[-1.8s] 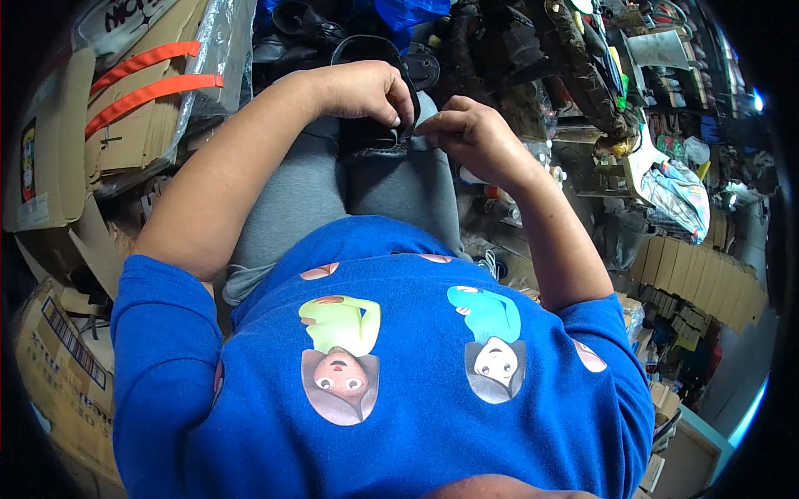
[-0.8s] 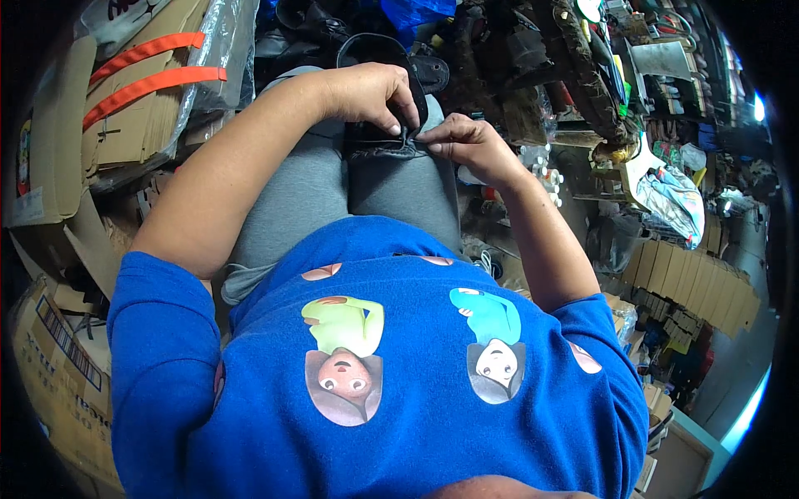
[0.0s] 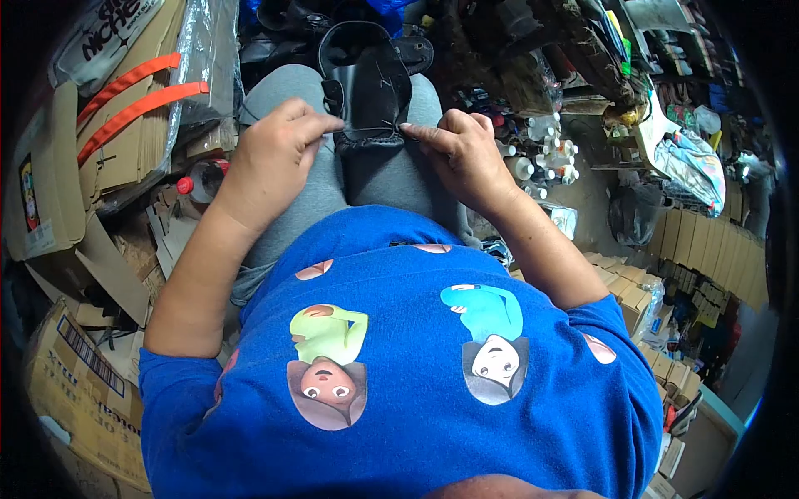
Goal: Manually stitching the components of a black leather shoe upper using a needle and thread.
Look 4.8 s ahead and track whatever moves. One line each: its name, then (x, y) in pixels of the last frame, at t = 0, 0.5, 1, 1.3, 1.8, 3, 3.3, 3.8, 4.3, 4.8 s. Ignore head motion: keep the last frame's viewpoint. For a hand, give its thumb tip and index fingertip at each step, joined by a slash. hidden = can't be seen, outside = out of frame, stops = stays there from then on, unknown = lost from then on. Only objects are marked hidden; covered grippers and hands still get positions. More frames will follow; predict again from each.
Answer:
sewing needle: (363, 129) (335, 135) (380, 122) (379, 123) (379, 124) (385, 124) (393, 126) (426, 111) (459, 97) (492, 85)
black stitching thread: (370, 128) (365, 128) (400, 129) (401, 130) (400, 130) (394, 134) (401, 133) (421, 129) (404, 129) (393, 127)
left hand: (317, 141)/(331, 128) (302, 147)/(316, 137) (341, 124)/(357, 116) (342, 125)/(359, 119) (341, 126)/(360, 120) (373, 130)/(367, 121) (371, 122)/(368, 117) (365, 122)/(369, 117) (360, 127)/(364, 120) (232, 150)/(240, 139)
right hand: (433, 150)/(407, 132) (432, 150)/(407, 130) (436, 129)/(407, 119) (433, 128)/(407, 123) (430, 129)/(406, 123) (401, 127)/(395, 119) (405, 129)/(413, 127) (455, 129)/(459, 128) (424, 124)/(423, 121) (505, 91)/(501, 92)

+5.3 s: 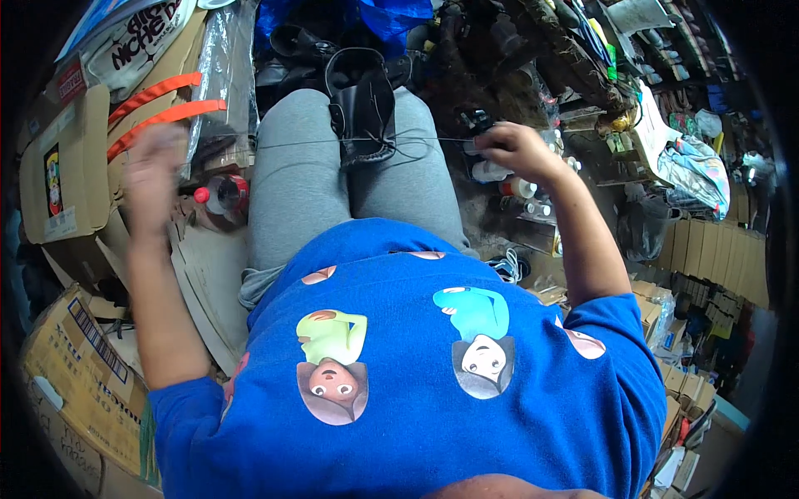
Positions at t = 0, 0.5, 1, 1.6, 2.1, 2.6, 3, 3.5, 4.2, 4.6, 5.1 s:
sewing needle: (464, 140) (424, 124) (399, 133) (391, 140) (425, 142) (453, 145) (459, 168) (453, 163) (443, 152) (400, 135) (398, 133)
black stitching thread: (393, 142) (410, 139) (409, 142) (398, 147) (387, 144) (406, 141) (394, 143) (399, 141) (418, 157) stops
left hand: (167, 140)/(175, 128) (345, 136)/(359, 110) (379, 135)/(380, 126) (365, 141)/(390, 133) (373, 125)/(380, 97) (276, 98)/(269, 121) (267, 62)/(260, 99) (388, 128)/(386, 103) (385, 126)/(383, 112) (385, 125)/(389, 119) (377, 124)/(391, 119)
right hand: (487, 155)/(484, 147) (440, 128)/(436, 121) (416, 133)/(408, 127) (416, 146)/(401, 137) (401, 142)/(397, 134) (472, 150)/(469, 145) (471, 180)/(485, 188) (407, 146)/(417, 140) (457, 171)/(464, 169) (427, 140)/(413, 131) (425, 141)/(412, 129)

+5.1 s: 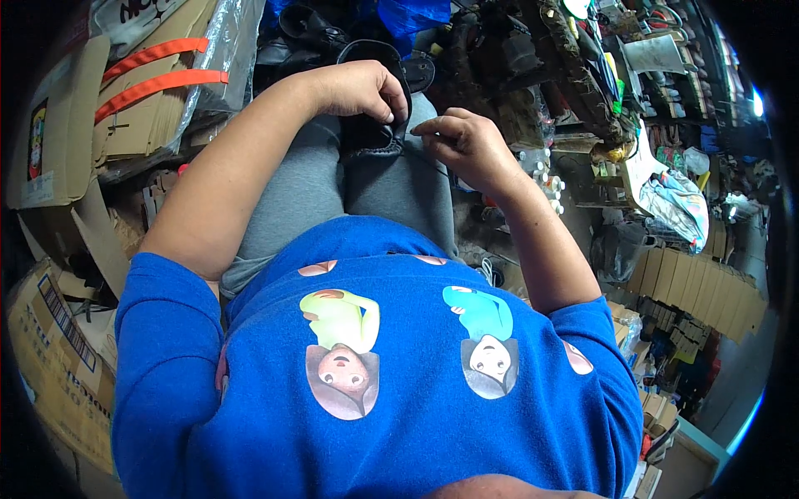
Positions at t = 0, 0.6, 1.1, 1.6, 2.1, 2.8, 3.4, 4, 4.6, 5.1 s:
sewing needle: (406, 135) (410, 135) (412, 134) (413, 132) (407, 134) (401, 134) hidden hidden (354, 129) (381, 135)
black stitching thread: (427, 163) (427, 163) (427, 162) (428, 159) (423, 153) (417, 150) (374, 129) (351, 131) (380, 132) (404, 148)
left hand: (386, 122)/(399, 119) (392, 121)/(403, 119) (393, 121)/(404, 120) (394, 120)/(404, 118) (385, 131)/(403, 125) (385, 132)/(403, 123) (61, 90)/(68, 66) unknown
right hand: (432, 147)/(420, 133) (431, 142)/(424, 133) (433, 141)/(424, 132) (428, 133)/(423, 128) (430, 143)/(419, 132) (419, 143)/(409, 133) (424, 148)/(407, 134) (422, 153)/(404, 137) (423, 160)/(404, 141) (421, 137)/(404, 131)

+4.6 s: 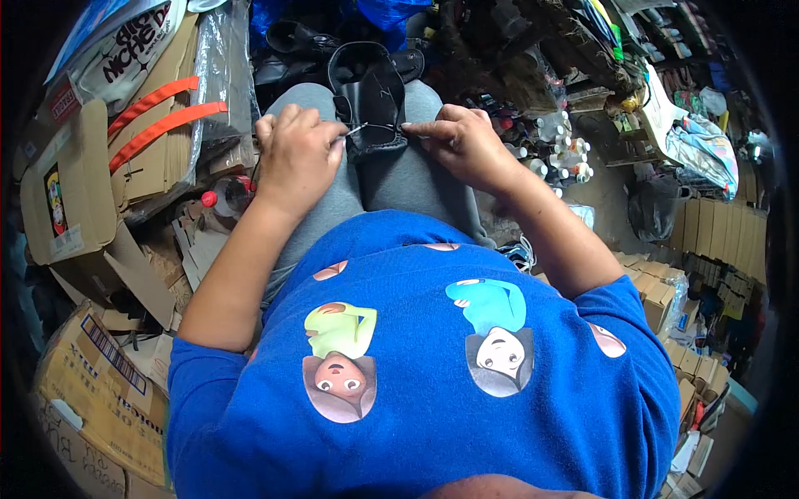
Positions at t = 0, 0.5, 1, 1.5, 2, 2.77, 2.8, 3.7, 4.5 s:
sewing needle: (357, 128) (386, 128) (391, 128) (388, 125) (385, 126) hidden hidden hidden hidden
black stitching thread: (383, 126) (412, 137) (415, 138) (412, 134) (411, 132) (412, 130) (410, 130) (420, 132) (408, 125)
left hand: (337, 141)/(342, 133) (358, 136)/(369, 129) (368, 133)/(375, 128) (356, 134)/(370, 123) (365, 133)/(367, 124) (382, 128)/(375, 118) (384, 127)/(376, 119) (377, 129)/(380, 124) (256, 163)/(260, 156)
right hand: (433, 145)/(410, 130) (426, 122)/(408, 120) (436, 129)/(406, 123) (430, 130)/(407, 117) (427, 134)/(405, 120) (407, 122)/(403, 117) (405, 123)/(404, 119) (444, 88)/(442, 80) (484, 96)/(487, 101)

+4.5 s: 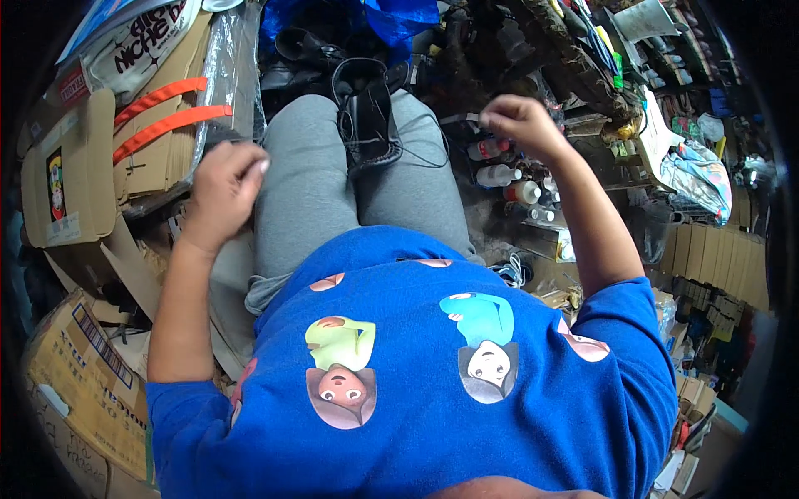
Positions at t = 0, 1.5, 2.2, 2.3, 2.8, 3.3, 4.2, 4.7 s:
black stitching thread: (407, 143) (416, 140) (410, 146) (409, 146) (395, 143) (396, 141) (394, 133) (359, 135)
left hand: (257, 169)/(261, 163) (388, 139)/(386, 127) (375, 146)/(397, 137) (376, 146)/(399, 137) (379, 136)/(389, 123) (320, 179)/(317, 163) (215, 81)/(231, 93) (335, 100)/(318, 89)
right hand: (483, 119)/(485, 123) (426, 130)/(417, 123) (425, 144)/(409, 135) (427, 141)/(409, 138) (418, 142)/(403, 140) (504, 113)/(487, 115) (530, 113)/(520, 98) (391, 142)/(410, 132)

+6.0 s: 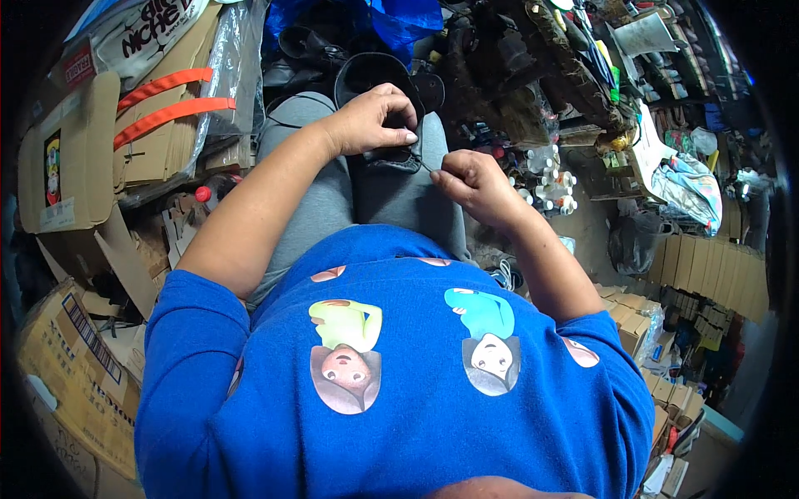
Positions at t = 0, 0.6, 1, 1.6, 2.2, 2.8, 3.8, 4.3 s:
sewing needle: (423, 165) (421, 153) (416, 153) (410, 151) (406, 149) (404, 148) (394, 147) (359, 149)
black stitching thread: (415, 165) (439, 179) (437, 179) (433, 176) (430, 172) (428, 167) (406, 152) (376, 140)
left hand: (409, 142)/(408, 127) (399, 139)/(405, 133) (392, 137)/(407, 134) (391, 136)/(408, 134) (394, 137)/(410, 136) (387, 147)/(408, 135) (385, 139)/(407, 131) (336, 151)/(351, 144)
right hand: (434, 180)/(454, 185) (446, 168)/(434, 153) (443, 164)/(429, 152) (436, 160)/(423, 148) (433, 160)/(417, 147) (429, 153)/(415, 145) (422, 157)/(410, 147) (428, 163)/(411, 150)

